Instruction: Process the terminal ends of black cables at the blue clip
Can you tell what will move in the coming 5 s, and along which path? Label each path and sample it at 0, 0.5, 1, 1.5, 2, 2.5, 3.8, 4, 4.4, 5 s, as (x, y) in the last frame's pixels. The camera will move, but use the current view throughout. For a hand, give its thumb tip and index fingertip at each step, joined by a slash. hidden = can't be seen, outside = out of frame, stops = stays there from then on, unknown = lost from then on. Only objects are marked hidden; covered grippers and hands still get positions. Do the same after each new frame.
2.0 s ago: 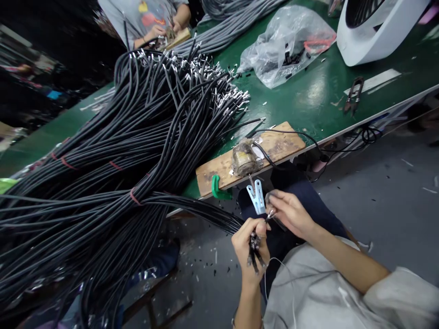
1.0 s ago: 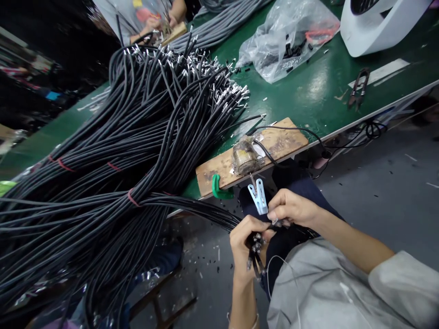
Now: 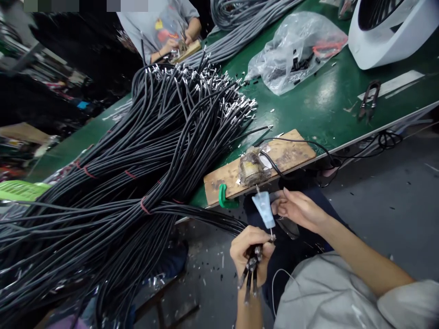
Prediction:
left hand: (275, 243)/(276, 243) (276, 241)/(276, 241) (277, 247)/(278, 250) (277, 242)/(278, 241) (272, 242)/(278, 251) (281, 247)/(281, 252) (279, 248)/(279, 253) (279, 249)/(279, 253) (271, 235)/(272, 240) (278, 243)/(277, 247)
right hand: (281, 192)/(273, 205) (271, 234)/(277, 241) (275, 234)/(283, 243) (274, 228)/(278, 230) (277, 240)/(271, 232) (280, 241)/(282, 241) (277, 235)/(287, 247) (270, 201)/(272, 217) (265, 193)/(255, 212) (278, 235)/(278, 230)

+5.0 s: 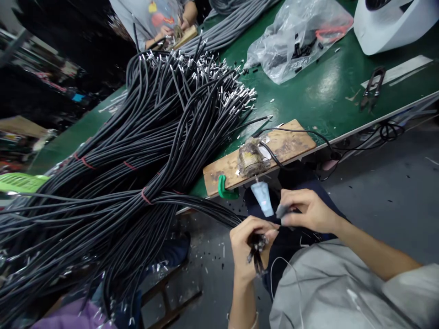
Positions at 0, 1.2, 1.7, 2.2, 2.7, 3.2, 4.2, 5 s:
left hand: (276, 230)/(275, 235) (266, 227)/(270, 245) (270, 226)/(273, 232) (267, 224)/(272, 236) (280, 232)/(273, 241) (272, 221)/(270, 225) (271, 226)/(272, 227) (269, 226)/(273, 240)
right hand: (277, 223)/(276, 219) (271, 226)/(275, 227) (278, 213)/(280, 215) (274, 217)/(272, 225) (268, 198)/(277, 210) (264, 185)/(258, 203) (275, 216)/(277, 228) (274, 222)/(269, 215)

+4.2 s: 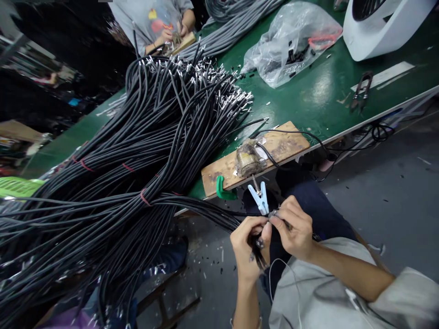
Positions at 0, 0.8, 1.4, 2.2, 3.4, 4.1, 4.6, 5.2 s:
left hand: (269, 225)/(270, 226) (267, 225)/(271, 238) (260, 223)/(265, 240) (276, 229)/(272, 235) (276, 233)/(270, 238) (271, 227)/(273, 228) (274, 233)/(275, 237) (270, 223)/(269, 222)
right hand: (273, 215)/(274, 226) (271, 220)/(267, 214) (269, 219)/(277, 212) (267, 202)/(276, 213) (268, 228)/(268, 230) (272, 210)/(272, 215) (273, 210)/(281, 224) (269, 211)/(271, 219)

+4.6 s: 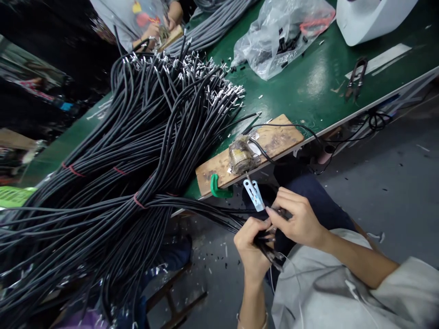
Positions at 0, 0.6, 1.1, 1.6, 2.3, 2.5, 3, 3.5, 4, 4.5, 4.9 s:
left hand: (271, 229)/(272, 233) (267, 219)/(266, 218) (261, 220)/(267, 233) (259, 218)/(265, 236) (265, 228)/(262, 234) (262, 220)/(260, 225) (267, 222)/(266, 230) (270, 227)/(268, 227) (260, 223)/(265, 232) (269, 223)/(272, 234) (259, 219)/(266, 237)
right hand: (268, 207)/(277, 219) (265, 207)/(267, 216) (260, 213)/(263, 213) (262, 218)/(266, 223) (247, 183)/(259, 197) (249, 180)/(251, 196) (268, 180)/(262, 194) (263, 220)/(266, 224) (262, 214)/(261, 218) (265, 207)/(275, 218) (262, 216)/(276, 207)

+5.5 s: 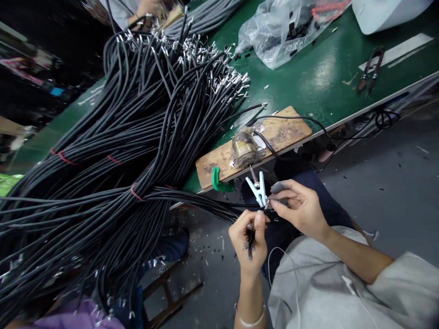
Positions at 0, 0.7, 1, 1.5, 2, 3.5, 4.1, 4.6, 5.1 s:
left hand: (259, 212)/(266, 225) (260, 212)/(267, 227) (259, 211)/(266, 225) (273, 220)/(269, 229) (268, 212)/(264, 219) (262, 216)/(267, 234) (265, 218)/(270, 231) (269, 213)/(268, 221) (265, 212)/(268, 219)
right hand: (269, 204)/(271, 193) (271, 207)/(274, 220) (269, 204)/(268, 209) (266, 208)/(278, 218) (256, 171)/(248, 189) (269, 204)/(264, 210) (265, 212)/(271, 214) (276, 209)/(278, 207) (277, 195)/(268, 200)

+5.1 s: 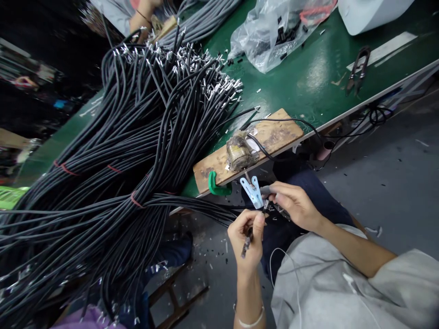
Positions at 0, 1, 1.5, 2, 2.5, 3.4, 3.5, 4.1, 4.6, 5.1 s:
left hand: (262, 214)/(265, 220) (270, 225)/(270, 229) (259, 220)/(259, 222) (266, 221)/(267, 224) (270, 226)/(270, 224) (261, 219)/(265, 241) (267, 222)/(267, 241) (271, 222)/(267, 228) (263, 217)/(261, 221) (270, 222)/(270, 226)
right hand: (272, 197)/(264, 201) (264, 209)/(276, 223) (250, 176)/(246, 197) (271, 173)/(262, 190) (265, 221)/(267, 224) (263, 219)/(265, 215) (264, 214)/(269, 217) (264, 212)/(268, 213) (249, 178)/(250, 194) (278, 179)/(275, 186)

